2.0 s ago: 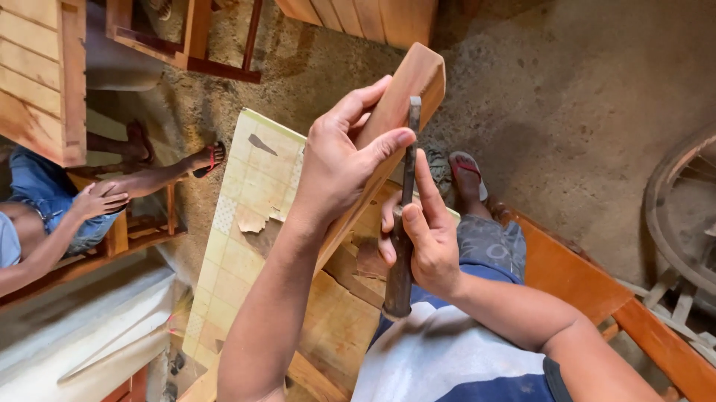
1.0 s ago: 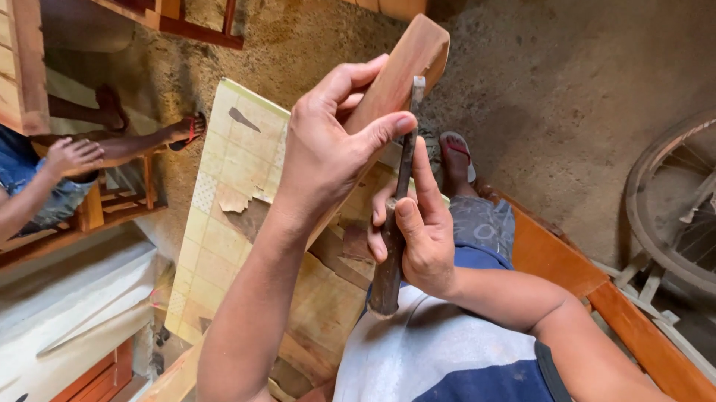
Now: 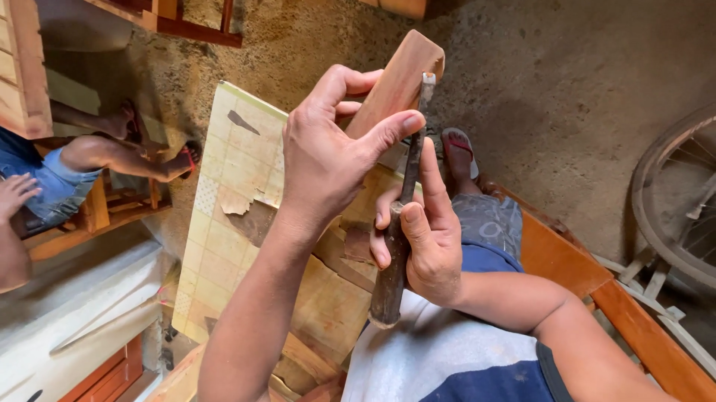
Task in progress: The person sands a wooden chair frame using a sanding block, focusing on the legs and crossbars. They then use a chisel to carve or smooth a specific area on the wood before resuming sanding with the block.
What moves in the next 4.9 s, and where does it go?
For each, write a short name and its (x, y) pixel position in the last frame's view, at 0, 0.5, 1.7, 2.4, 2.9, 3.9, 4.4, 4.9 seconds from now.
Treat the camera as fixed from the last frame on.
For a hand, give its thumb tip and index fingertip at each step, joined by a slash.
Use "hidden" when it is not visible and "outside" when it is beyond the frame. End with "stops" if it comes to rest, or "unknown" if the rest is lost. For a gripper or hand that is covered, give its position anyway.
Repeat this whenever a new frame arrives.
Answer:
chisel with dark handle: (404, 205) (458, 170) (426, 176) (386, 201) (382, 221) (388, 216) (460, 167) (351, 276)
unfinished wooden chair frame: (352, 190) (342, 233) (332, 246) (323, 254) (313, 253) (319, 246) (319, 249) (196, 390)
left hand: (421, 118)/(386, 94) (431, 95)/(393, 91) (420, 134)/(392, 68) (410, 142)/(384, 73) (400, 153)/(382, 70) (412, 140)/(390, 75) (404, 110)/(391, 71) (313, 221)/(297, 195)
right hand: (411, 208)/(432, 147) (466, 181)/(503, 130) (433, 191)/(455, 131) (403, 208)/(412, 152) (390, 230)/(402, 172) (395, 222)/(411, 160) (460, 181)/(495, 134) (356, 275)/(335, 281)

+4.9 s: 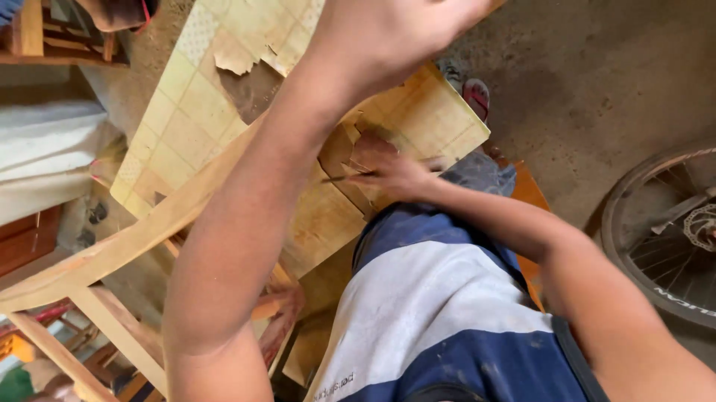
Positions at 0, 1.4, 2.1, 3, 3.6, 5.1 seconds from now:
chisel with dark handle: (364, 175) (335, 179) stops
unfinished wooden chair frame: (185, 212) (210, 189) (212, 187) (228, 184) (222, 175) (223, 169)
left hand: (420, 23)/outside (357, 79)/(355, 45) (365, 86)/(363, 30) (372, 85)/(359, 38) (358, 88)/(351, 44) outside
right hand: (369, 175)/(344, 176) (490, 27)/outside outside outside outside outside

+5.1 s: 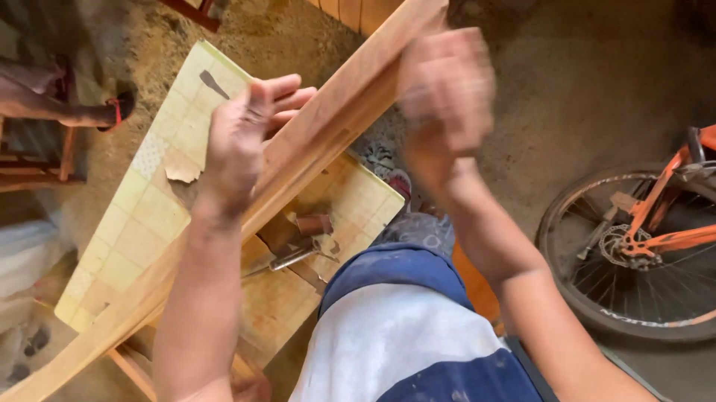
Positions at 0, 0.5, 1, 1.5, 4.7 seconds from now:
brown sanding block: (431, 69) (413, 51) (582, 44) (499, 113) (595, 49)
unfinished wooden chair frame: (162, 279) (132, 297) (123, 301) (107, 332) (143, 296)
left hand: (271, 96)/(305, 90) (219, 98)/(279, 117) (325, 139)/(318, 107) (327, 145)/(312, 139) (208, 263)/(176, 227)
right hand: (408, 108)/(412, 89) (422, 71)/(399, 68) (586, 21)/outside (513, 117)/(514, 96) (593, 34)/outside

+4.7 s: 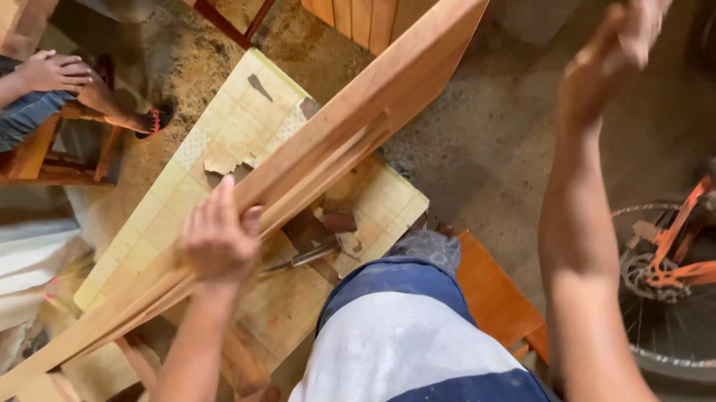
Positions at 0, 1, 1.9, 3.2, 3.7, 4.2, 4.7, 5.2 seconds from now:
brown sanding block: (626, 28) hidden (108, 322) (348, 208) (436, 157) outside outside (273, 114)
unfinished wooden chair frame: (162, 285) (178, 226) (173, 246) (258, 216) (258, 216) (258, 216) (258, 216) (285, 140)
left hand: (259, 212)/(231, 179) (115, 355)/(68, 362) (73, 346)/(23, 362) (351, 206)/(340, 197) (436, 152)/(425, 149) (398, 130)/(383, 145) (360, 42)/(326, 94) (381, 26)/(338, 77)
right hand: (625, 12)/outside (286, 150)/(284, 126) (125, 332)/(98, 325) (407, 174)/(405, 152) (477, 123)/(462, 110) outside outside (268, 104)/(259, 112)

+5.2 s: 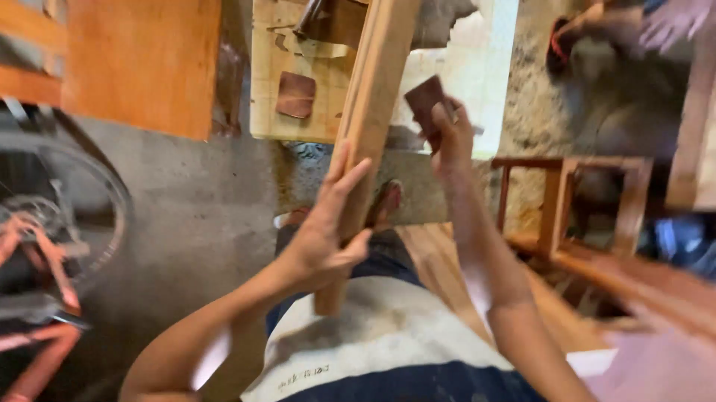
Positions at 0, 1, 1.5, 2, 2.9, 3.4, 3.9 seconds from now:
brown sanding block: (428, 105) (427, 122) (412, 234) (397, 200) (354, 103) (347, 138) (358, 136)
unfinished wooden chair frame: (380, 67) (393, 72) (364, 37) outside outside outside outside
left hand: (364, 229)/(369, 162) (355, 239)/(385, 207) (363, 271)/(355, 264) (319, 259)/(359, 235) outside outside outside
right hand: (436, 108)/(443, 98) (437, 122)/(440, 117) (420, 238)/(429, 235) (310, 260)/(317, 253) (339, 104)/(363, 91) (343, 104)/(356, 110) (344, 123)/(366, 123)

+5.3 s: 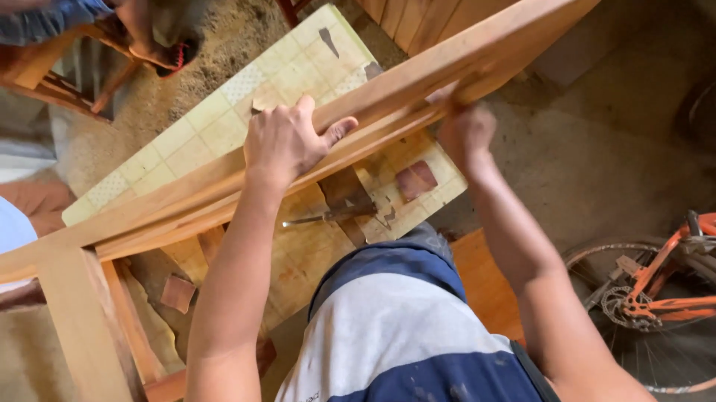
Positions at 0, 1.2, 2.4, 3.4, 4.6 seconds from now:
brown sanding block: (450, 95) (473, 99) (466, 83) (444, 92) (428, 104)
unfinished wooden chair frame: (179, 207) (176, 201) (171, 206) (165, 215) (161, 216)
right hand: (446, 114)/(449, 90) (481, 117)/(471, 99) (468, 93)/(475, 94) (447, 112)/(444, 103) (422, 124)/(420, 94)

